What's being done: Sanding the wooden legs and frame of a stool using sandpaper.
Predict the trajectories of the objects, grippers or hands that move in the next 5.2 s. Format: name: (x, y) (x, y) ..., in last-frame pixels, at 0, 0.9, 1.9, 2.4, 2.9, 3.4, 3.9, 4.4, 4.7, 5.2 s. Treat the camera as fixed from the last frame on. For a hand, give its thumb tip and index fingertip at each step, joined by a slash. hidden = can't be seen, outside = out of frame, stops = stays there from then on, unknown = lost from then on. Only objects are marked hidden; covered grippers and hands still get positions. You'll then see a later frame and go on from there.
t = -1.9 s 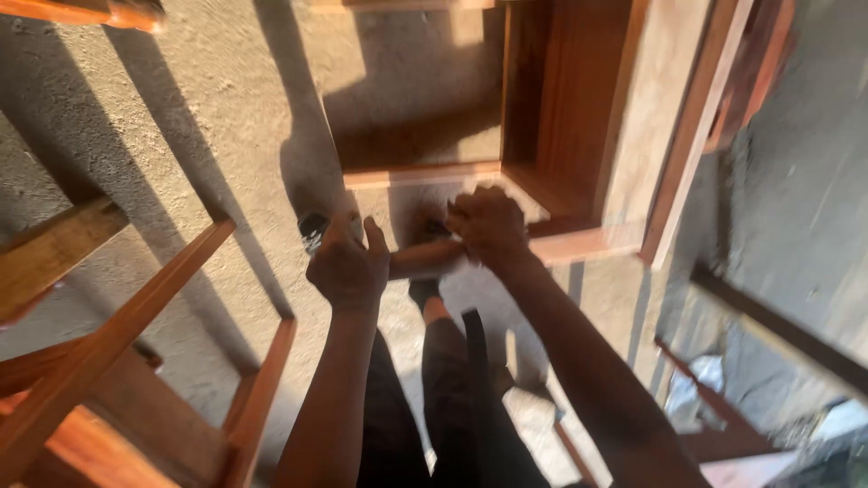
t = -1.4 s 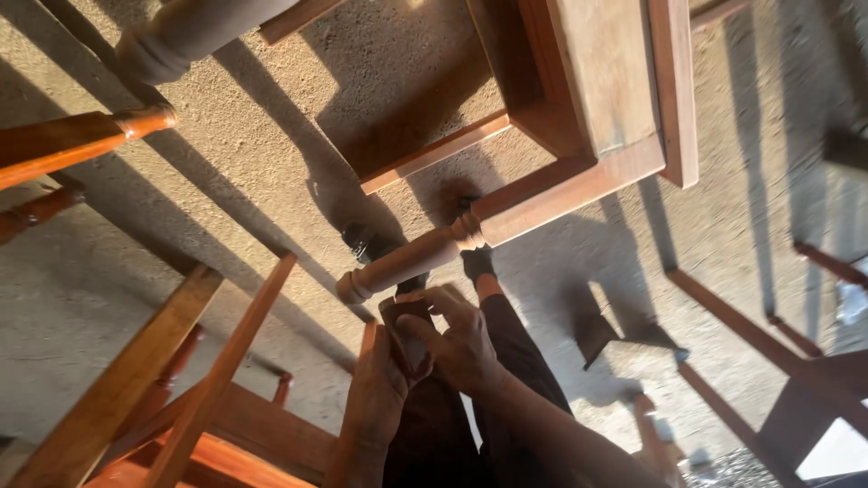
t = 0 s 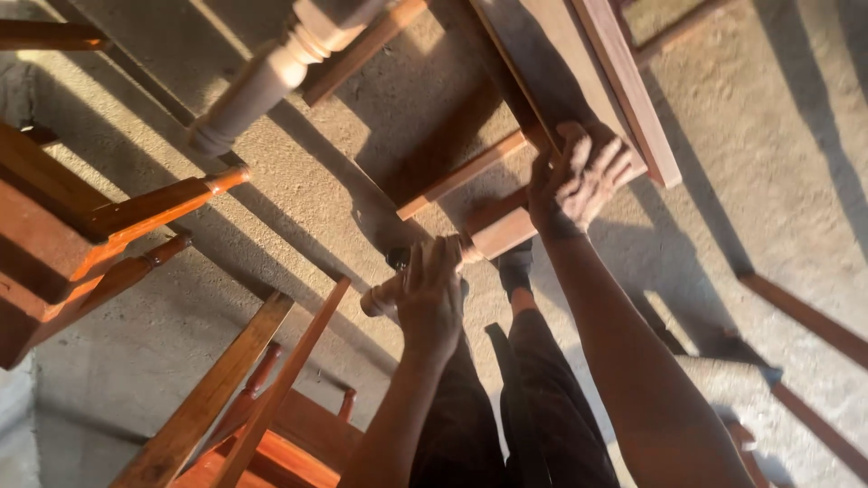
folded piece of sandpaper: (431, 249) hidden hidden (395, 288) (420, 267) (426, 268) (398, 294) (423, 265) (374, 298) hidden
left hand: (460, 264)/(452, 233) (459, 264)/(451, 239) (460, 274)/(451, 246) (430, 297)/(427, 268) (452, 273)/(443, 246) (447, 280)/(440, 251) (432, 299)/(433, 269) (452, 283)/(446, 254) (416, 305)/(417, 278) (442, 260)/(441, 267)
right hand: (547, 146)/(583, 128) (546, 155)/(562, 137) (539, 156)/(560, 140) (536, 161)/(549, 147) (536, 160)/(550, 151) (534, 161)/(549, 154) (533, 165)/(550, 152) (532, 160)/(549, 151) (533, 161)/(548, 152) (537, 166)/(549, 154)

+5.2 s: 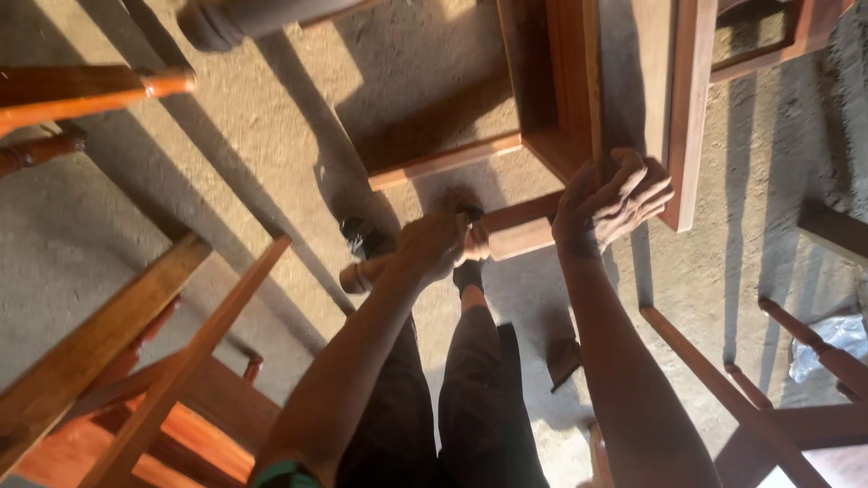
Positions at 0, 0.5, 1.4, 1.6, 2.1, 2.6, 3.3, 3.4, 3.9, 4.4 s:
folded piece of sandpaper: hidden hidden hidden hidden hidden hidden (409, 250) (423, 253) (452, 249) (441, 239)
left hand: (458, 232)/(451, 240) (475, 240)/(464, 238) (498, 258)/(495, 245) (497, 245)/(489, 236) (500, 238)/(499, 218) (458, 255)/(468, 228) (439, 293)/(450, 263) (453, 290)/(461, 256) (468, 288)/(479, 260) (483, 271)/(485, 244)

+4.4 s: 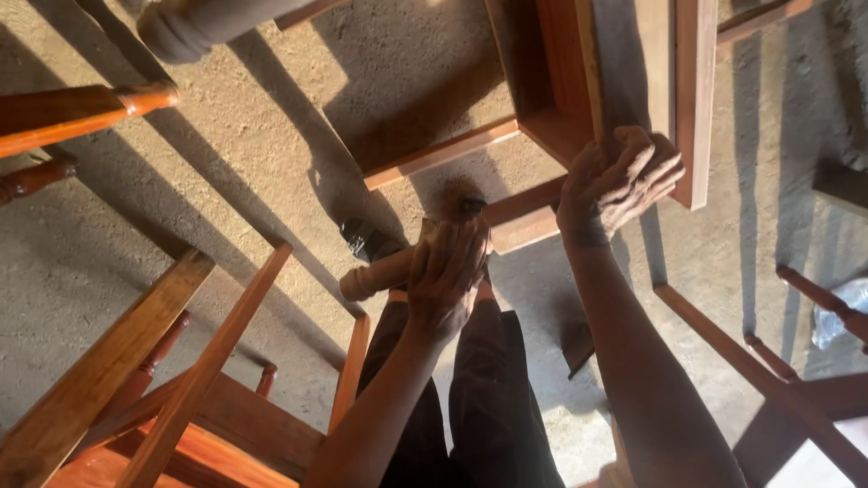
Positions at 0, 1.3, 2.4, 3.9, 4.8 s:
folded piece of sandpaper: (434, 233) hidden hidden hidden (350, 283)
left hand: (479, 264)/(480, 236) (386, 251)/(390, 228) (350, 260)/(356, 253) (365, 270)/(361, 253) (368, 304)/(363, 270)

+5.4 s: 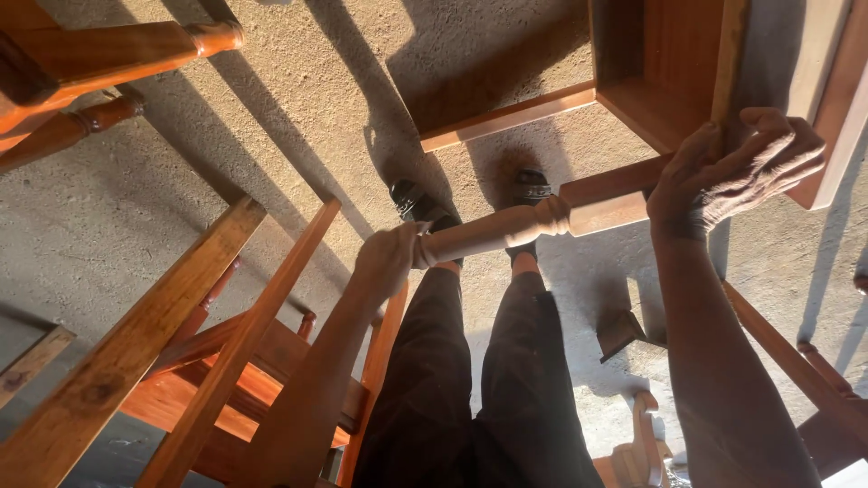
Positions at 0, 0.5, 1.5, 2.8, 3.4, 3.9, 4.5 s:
left hand: (409, 240)/(412, 221) (431, 243)/(431, 221) (433, 235)/(430, 211) (441, 235)/(454, 212) (428, 243)/(443, 221) (431, 239)/(448, 218) (371, 266)/(404, 259)
right hand: (727, 132)/(750, 117) (729, 132)/(789, 121) (707, 124)/(725, 118) (688, 137)/(697, 133) (690, 132)/(698, 125) (688, 130)/(683, 128) (427, 299)/(418, 281)

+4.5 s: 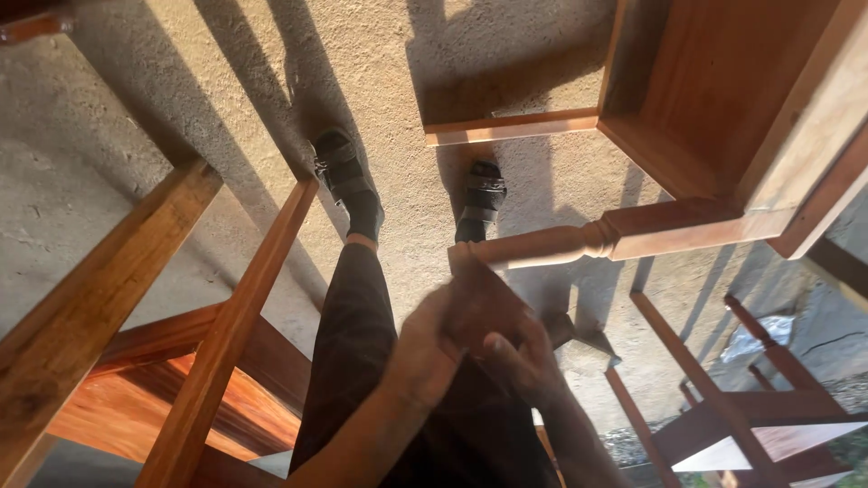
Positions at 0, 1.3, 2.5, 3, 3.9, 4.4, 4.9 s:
folded piece of sandpaper: (477, 304) (477, 270) (573, 262) (538, 261) (479, 260) outside hidden
left hand: (431, 284)/(461, 277) (413, 237)/(435, 236) (414, 230)/(430, 233) (410, 230)/(431, 234) (409, 230)/(425, 228) (393, 186)/(411, 178) (402, 4)/(429, 3)
right hand: (499, 328)/(483, 305) (496, 267)/(483, 250) (535, 271)/(516, 252) (583, 256)/(583, 244) (503, 250)/(502, 237) outside outside

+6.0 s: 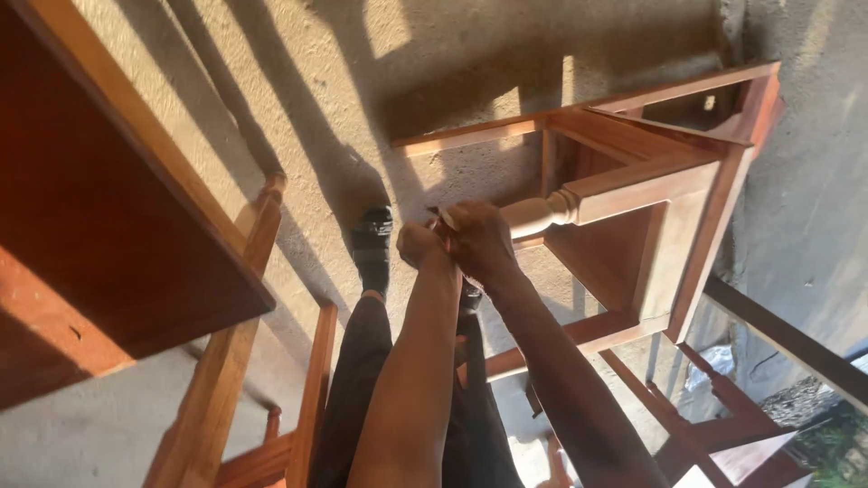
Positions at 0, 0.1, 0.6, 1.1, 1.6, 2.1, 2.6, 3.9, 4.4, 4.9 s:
folded piece of sandpaper: (445, 222) (440, 243) (509, 259) (487, 250) (466, 243) (448, 235) hidden (454, 220) (493, 212) (543, 218)
left hand: (416, 226)/(423, 217) (416, 220)/(420, 213) (410, 232)/(422, 227) (411, 227)/(396, 222) (408, 230)/(388, 232) (402, 229)/(384, 230) (405, 237)/(385, 235) (406, 227)/(388, 223) stops
right hand: (439, 230)/(448, 224) (446, 250)/(448, 240) (501, 269)/(495, 254) (475, 260)/(473, 242) (455, 245)/(454, 234) (448, 232)/(446, 231) (452, 251)/(454, 238) (451, 246)/(448, 232) (492, 242)/(480, 236) (502, 248)/(492, 247)

